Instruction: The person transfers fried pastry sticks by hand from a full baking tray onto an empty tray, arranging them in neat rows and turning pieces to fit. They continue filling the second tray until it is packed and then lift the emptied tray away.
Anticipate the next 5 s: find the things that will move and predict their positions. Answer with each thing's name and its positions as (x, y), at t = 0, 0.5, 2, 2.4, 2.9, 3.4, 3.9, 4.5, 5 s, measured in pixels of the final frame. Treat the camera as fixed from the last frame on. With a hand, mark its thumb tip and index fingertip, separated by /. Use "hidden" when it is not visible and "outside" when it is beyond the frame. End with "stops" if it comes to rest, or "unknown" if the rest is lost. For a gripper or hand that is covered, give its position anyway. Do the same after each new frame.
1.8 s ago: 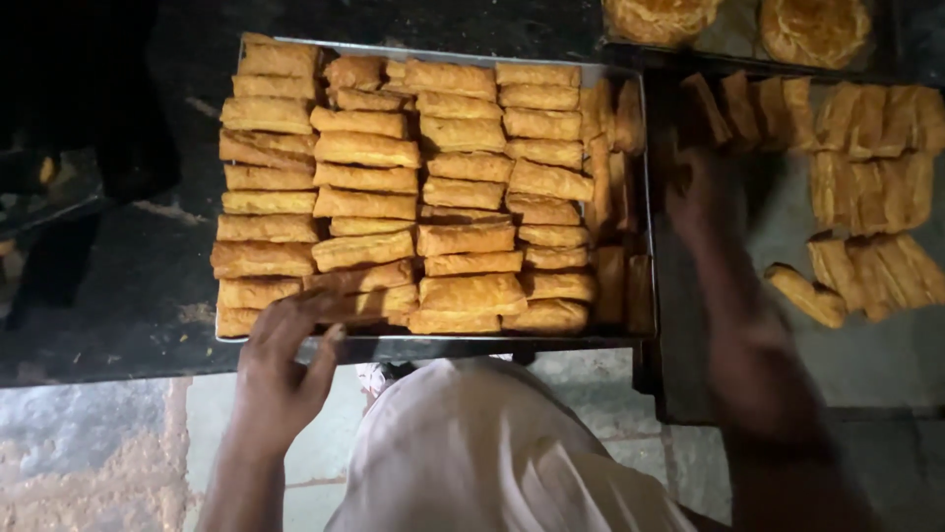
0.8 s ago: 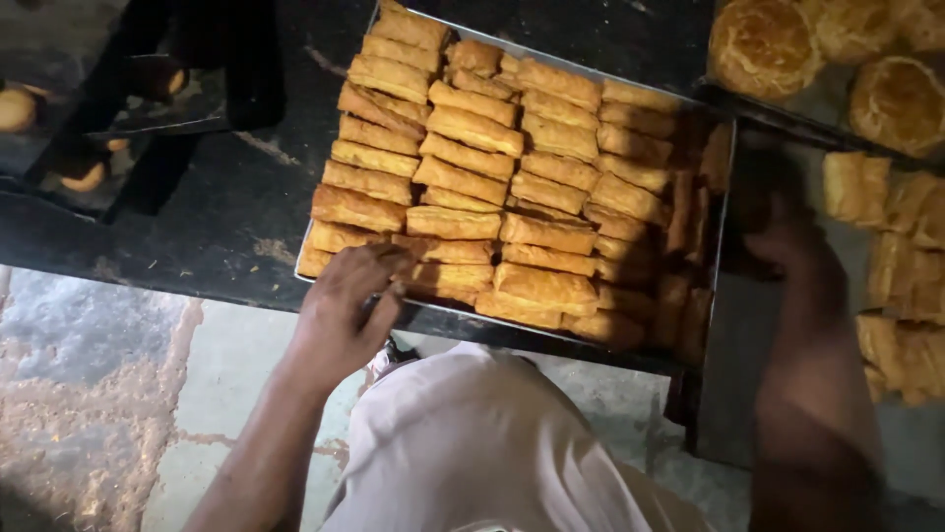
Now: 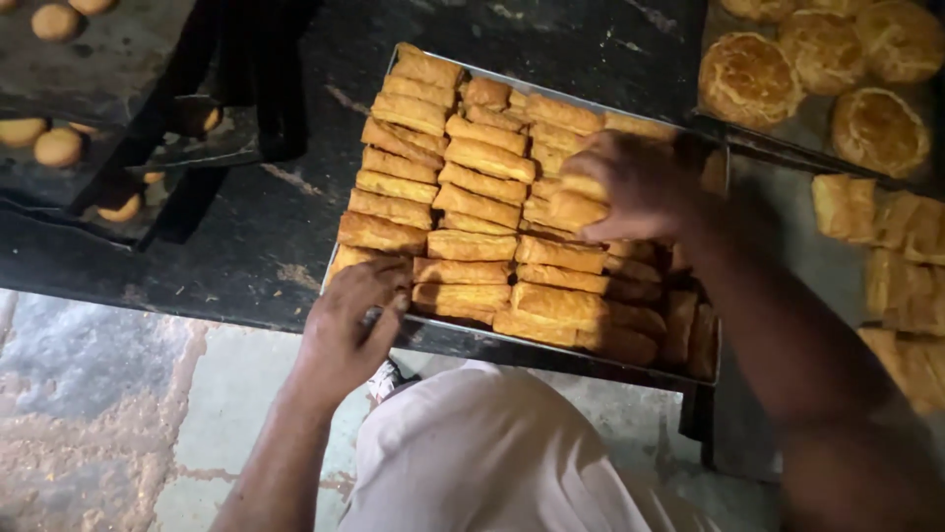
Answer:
bunch of golden pastry sticks: (579, 199) (570, 182) stops
handful of golden pastry sticks: (904, 366) (904, 366) (904, 366) (866, 322) (835, 338) (852, 341) (836, 354) (774, 182) (552, 113)
left hand: (397, 302)/(402, 282) (354, 313)/(358, 294) (518, 322)/(515, 313) (529, 311)/(532, 281) (516, 312)/(514, 288) (508, 314)/(504, 288) (500, 312)/(494, 288) (442, 313)/(441, 279) (337, 339)/(331, 316)
right hand: (592, 240)/(573, 166) (645, 181)/(647, 142) (776, 331)/(813, 292) (829, 355)/(844, 296) (861, 344)/(877, 323) (817, 348)/(844, 281) (809, 370)/(834, 320) (751, 224)/(778, 153) (568, 145)/(545, 90)

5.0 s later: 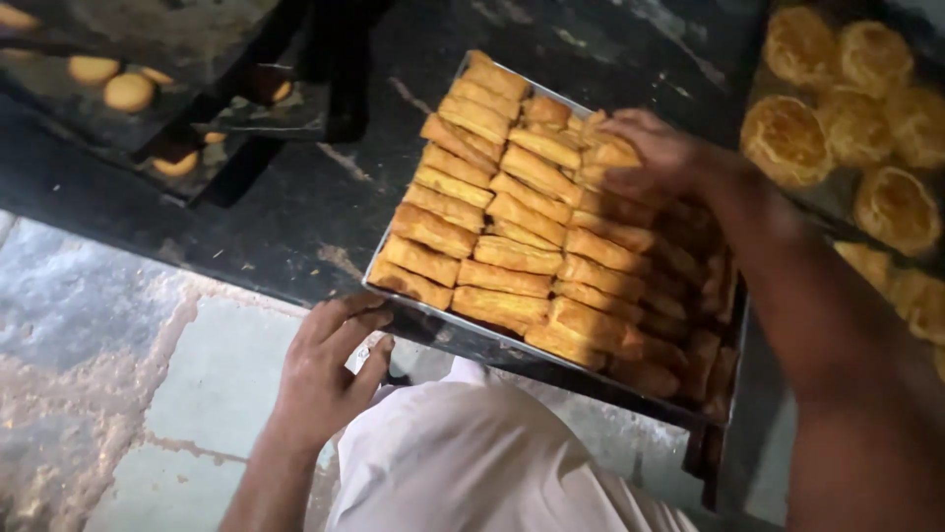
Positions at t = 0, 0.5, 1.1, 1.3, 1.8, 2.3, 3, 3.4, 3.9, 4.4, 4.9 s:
handful of golden pastry sticks: (610, 155) (618, 146) (621, 146) (626, 156) (622, 157) (626, 173) stops
pair of golden pastry sticks: (859, 266) (859, 266) (859, 266) (859, 266) (859, 266) (859, 266) (859, 266) (857, 302) (793, 148) (531, 96) (527, 129)
short browned pastry piece: (546, 112) (546, 112) (546, 112) (546, 112) (546, 112) (546, 112) (546, 112) (560, 106) (576, 99) (384, 140) (318, 219)
left hand: (389, 339)/(388, 316) (370, 326)/(365, 308) (367, 319)/(363, 298) (368, 318)/(364, 296) (379, 316)/(375, 293) (390, 310)/(391, 287) (499, 295)/(501, 277) (547, 177)/(573, 136) (569, 111)/(582, 73) (384, 170)/(366, 99) (326, 250)/(295, 182)
right hand: (612, 186)/(597, 132) (626, 149)/(623, 122) (640, 143)/(640, 120) (644, 152)/(638, 135) (635, 148)/(628, 132) (703, 163)/(701, 135) (834, 292)/(846, 295) (827, 283)/(840, 295) (787, 181)/(791, 139) (554, 119)/(557, 58) (562, 136)/(556, 108)

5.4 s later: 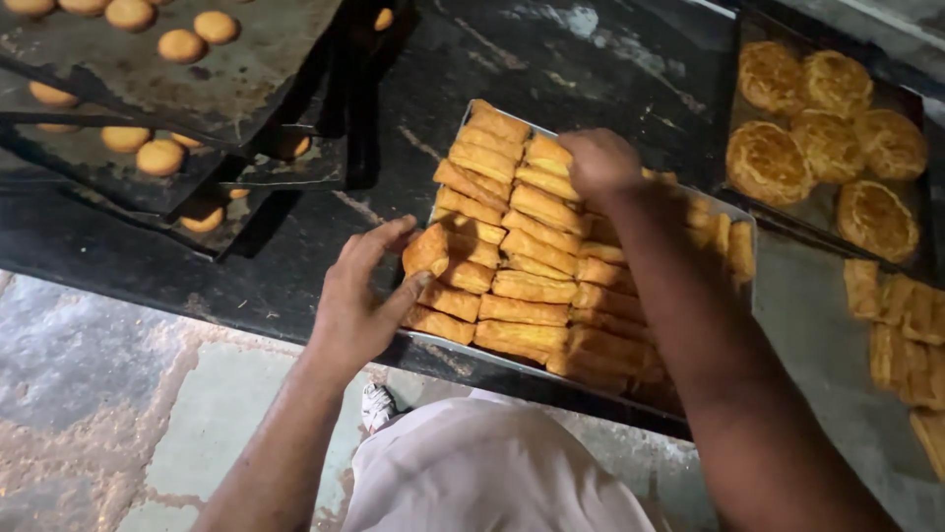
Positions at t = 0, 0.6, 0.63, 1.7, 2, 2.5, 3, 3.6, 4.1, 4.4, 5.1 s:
pair of golden pastry sticks: (549, 158) (578, 163) stops
short browned pastry piece: (425, 251) (418, 266) (419, 264) (590, 183) (599, 182) (614, 179) stops
bunch of golden pastry sticks: (893, 361) (893, 361) (893, 361) (893, 361) (893, 361) (893, 361) (871, 368) (837, 386) (829, 386) (834, 384) (817, 378)
left hand: (421, 278)/(405, 220) (414, 289)/(395, 234) (415, 290)/(396, 236) (558, 205)/(577, 154) (551, 185)/(579, 141) (576, 340)/(581, 304) (575, 364)/(585, 329) (550, 335)/(562, 302) (538, 330)/(553, 294) (542, 328)/(553, 294) (555, 342)/(556, 309)
right hand: (577, 161)/(562, 140) (654, 171)/(643, 153) (648, 176)/(637, 159) (813, 409)/(818, 393) (833, 445)/(840, 428) (862, 398)/(885, 381) (828, 376)/(850, 356) (800, 396)/(850, 370) (807, 404)/(832, 395) (831, 394)/(854, 386) (792, 394)/(830, 370)

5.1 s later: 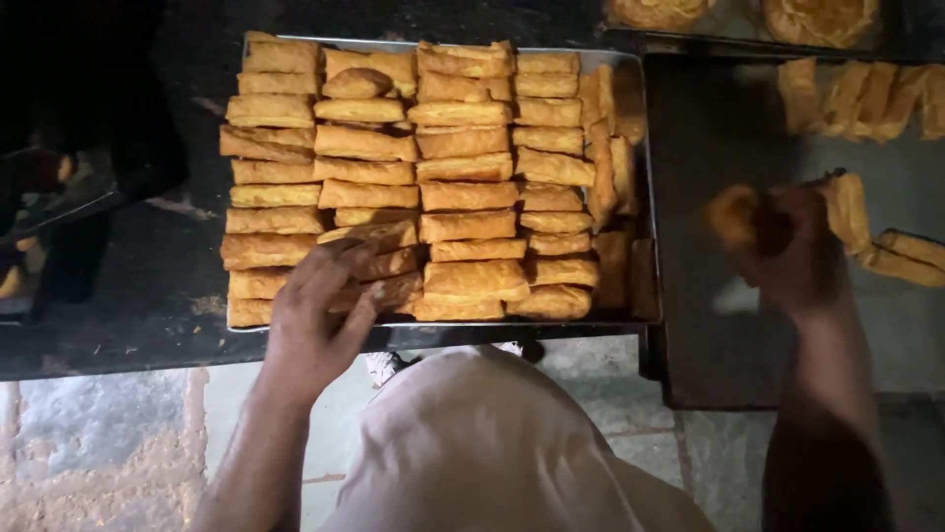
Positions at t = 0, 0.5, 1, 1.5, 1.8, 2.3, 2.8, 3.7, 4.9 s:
bunch of golden pastry sticks: (746, 219) (555, 262) (575, 265) stops
bunch of golden pastry sticks: (845, 210) (845, 210) (845, 210) (807, 202) (755, 181) (563, 201) (585, 208) (595, 200) (586, 208)
left hand: (374, 292)/(363, 257) (470, 311)/(476, 266) (539, 310)/(551, 262) (564, 297)/(602, 234) (562, 301)/(595, 237) (578, 313)/(578, 276) (574, 269)/(577, 251) (588, 175)/(608, 162) (598, 199)/(600, 181)
right hand: (725, 244)/(766, 202) (572, 300)/(554, 235) (687, 270)/(684, 219) (787, 207)/(829, 167) (740, 200)/(771, 153) (571, 233)/(556, 164) (623, 215)/(620, 181) (629, 225)/(626, 208) (646, 233)/(628, 216)

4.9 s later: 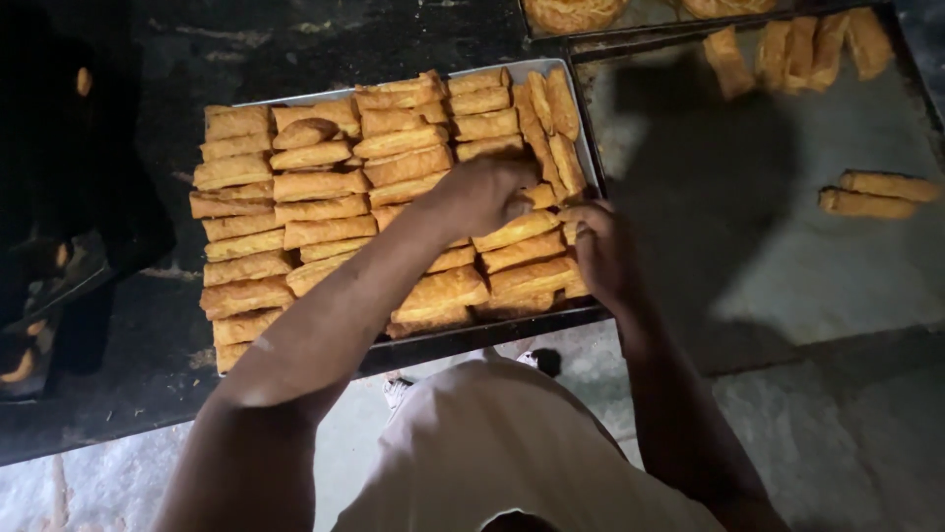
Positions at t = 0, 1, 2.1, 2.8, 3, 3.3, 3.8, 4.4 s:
bunch of golden pastry sticks: (520, 217) (495, 218) stops
bunch of golden pastry sticks: (762, 56) (733, 72) (709, 114) (465, 171) (468, 169) (467, 171) (482, 161) (482, 161)
pair of golden pastry sticks: (822, 50) (822, 50) (822, 50) (822, 50) (822, 50) (822, 50) (822, 50) (785, 43)
left hand: (529, 207)/(528, 190) (413, 267)/(414, 244) (261, 330)/(245, 292) (266, 342)/(249, 308) (275, 344)/(252, 308) (278, 342)/(255, 304) (278, 323)/(265, 288) (324, 322)/(305, 297)
right hand: (588, 230)/(570, 217) (721, 80)/(748, 54) (678, 128)/(720, 85) (494, 198)/(469, 130) (483, 194)/(463, 134) (476, 192)/(457, 140) (591, 89)/(601, 44) (744, 63)/(765, 55)

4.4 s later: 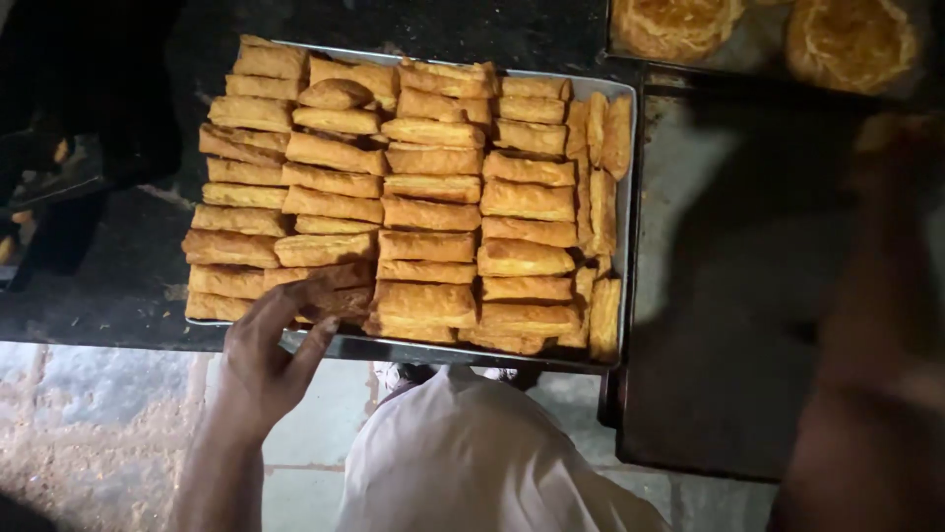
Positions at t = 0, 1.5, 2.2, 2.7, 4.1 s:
pair of golden pastry sticks: (886, 140) (526, 140) (517, 132) stops
single golden pastry stick: outside outside outside outside (558, 83)
left hand: (330, 319)/(316, 289) (247, 359)/(240, 324) (267, 316)/(258, 279) (282, 309)/(273, 272) (243, 322)/(230, 281)
right hand: (832, 146)/(858, 144) (620, 88)/(611, 110) (569, 120)/(583, 78) (887, 119)/(927, 113) (609, 75)/(594, 63)

